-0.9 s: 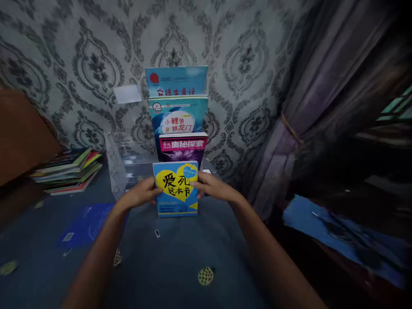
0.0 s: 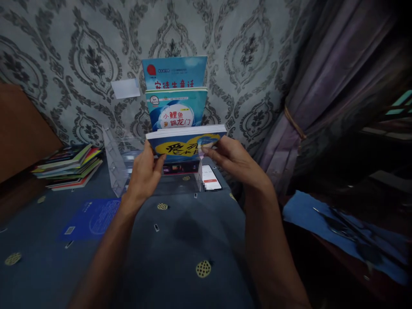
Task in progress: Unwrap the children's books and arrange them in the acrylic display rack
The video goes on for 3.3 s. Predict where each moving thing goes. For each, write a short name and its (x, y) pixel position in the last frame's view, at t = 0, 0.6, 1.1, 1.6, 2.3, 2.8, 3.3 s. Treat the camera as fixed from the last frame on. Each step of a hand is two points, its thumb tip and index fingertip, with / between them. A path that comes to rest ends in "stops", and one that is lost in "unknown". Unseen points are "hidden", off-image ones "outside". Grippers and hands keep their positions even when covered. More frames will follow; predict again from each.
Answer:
left hand: (163, 155)/(161, 140) (167, 152)/(164, 140) (169, 154)/(167, 144) (171, 150)/(166, 144) (167, 155)/(164, 141) stops
right hand: (200, 149)/(192, 138) (200, 147)/(191, 135) (198, 148)/(192, 139) (197, 145)/(193, 134) (198, 148)/(196, 145) (198, 152)/(196, 151) (199, 154)/(196, 152)

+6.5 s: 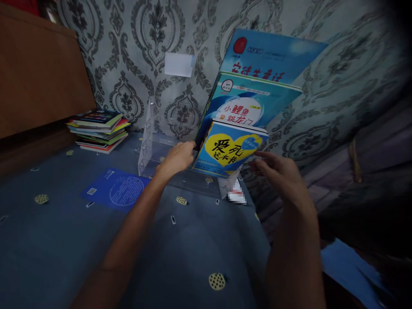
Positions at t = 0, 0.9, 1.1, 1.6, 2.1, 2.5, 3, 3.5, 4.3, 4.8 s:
black and blue Earth book: (97, 117) (97, 117) (97, 117) (97, 117) (97, 117) (97, 117) (100, 116) (99, 116) (94, 122) (88, 135)
right hand: (253, 161)/(248, 154) (176, 200)/(176, 200) (168, 201)/(164, 200) (164, 201)/(160, 193) (165, 202)/(159, 195) (163, 199)/(163, 203) (163, 198)/(163, 203) (164, 198)/(163, 203) (160, 200)/(160, 202) (142, 207)/(137, 197)

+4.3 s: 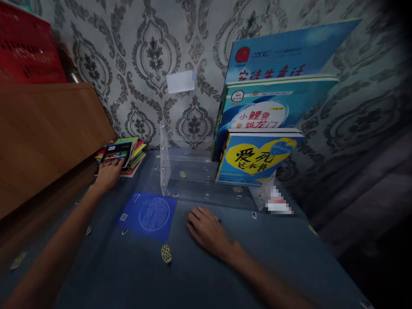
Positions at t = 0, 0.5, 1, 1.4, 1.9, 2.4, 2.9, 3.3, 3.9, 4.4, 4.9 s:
black and blue Earth book: (117, 154) (114, 168) (124, 191) (141, 217) (147, 225) (155, 238) (194, 250) (220, 248) (220, 249) (214, 246) (216, 247)
left hand: (117, 170)/(123, 159) (115, 183)/(123, 169) (122, 203)/(133, 193) (152, 217)/(153, 214) (133, 205)/(131, 201) (136, 223)/(129, 223) (168, 240)/(163, 233) (191, 241)/(189, 232) (189, 221)/(193, 221) (191, 237)/(198, 223) (194, 234)/(200, 223)
right hand: (188, 223)/(189, 226) (172, 235)/(165, 223) (172, 235)/(165, 223) (172, 234)/(165, 222) (172, 235)/(166, 222) (174, 229)/(170, 220) (208, 228)/(199, 219) (233, 226)/(222, 217) (264, 223)/(255, 217) (203, 238)/(190, 218) (203, 238)/(194, 216)

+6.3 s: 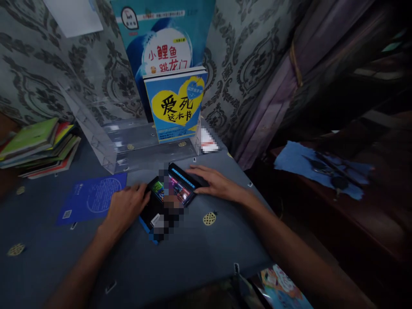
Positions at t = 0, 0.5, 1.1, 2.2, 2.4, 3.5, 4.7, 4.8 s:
black and blue Earth book: (167, 199) (165, 202) (165, 202) (168, 207) (176, 206) (179, 210) (169, 195) (168, 195)
left hand: (148, 192)/(143, 193) (180, 198)/(191, 191) (181, 194)/(199, 184) (161, 180)/(165, 180) (163, 190)/(166, 191) (173, 201)/(172, 188) (177, 173)/(190, 167) (179, 175)/(192, 169)
right hand: (192, 192)/(183, 171) (200, 170)/(190, 164) (198, 172)/(189, 168) (192, 179)/(188, 170) (186, 172)/(180, 167) (202, 245)/(192, 195) (198, 206)/(194, 171) (198, 206)/(195, 171)

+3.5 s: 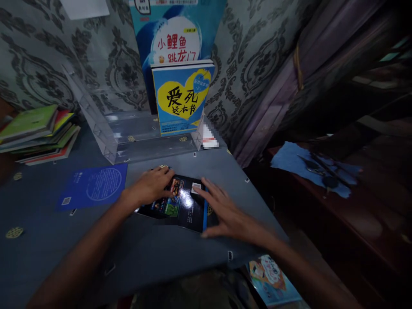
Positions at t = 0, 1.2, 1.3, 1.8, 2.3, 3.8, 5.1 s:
black and blue Earth book: (178, 201) (169, 186) (168, 186) (170, 183) (170, 184) (167, 182) (169, 191)
left hand: (173, 192)/(172, 180) (178, 166)/(190, 161) (179, 168)/(192, 163) (184, 188)/(200, 184) (191, 196)/(202, 191) (185, 190)/(184, 190) (165, 213)/(162, 200)
right hand: (199, 233)/(192, 188) (197, 198)/(195, 164) (197, 198)/(196, 164) (200, 200)/(196, 165) (201, 204)/(193, 177) (210, 182)/(197, 178) (197, 172)/(188, 174)

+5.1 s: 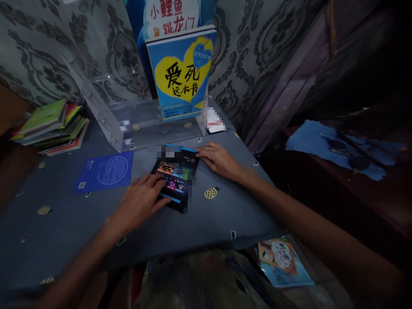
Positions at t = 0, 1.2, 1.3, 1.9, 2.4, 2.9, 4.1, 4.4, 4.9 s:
black and blue Earth book: (174, 176) (175, 180) (174, 178) (176, 169) (177, 169) (175, 176) (175, 176) (173, 176) (162, 179)
left hand: (169, 196)/(167, 184) (163, 174)/(162, 163) (161, 170)/(160, 158) (163, 160)/(163, 148) (155, 172)/(171, 164) (157, 165)/(164, 158) (173, 159)/(184, 151) (191, 159)/(188, 154) (190, 162)/(186, 161)
right hand: (201, 157)/(193, 159) (187, 198)/(182, 189) (186, 198)/(181, 188) (192, 173)/(193, 160) (203, 164)/(189, 161) (181, 170)/(172, 166) (198, 151)/(186, 144) (197, 151)/(187, 145) (198, 148)/(189, 144)

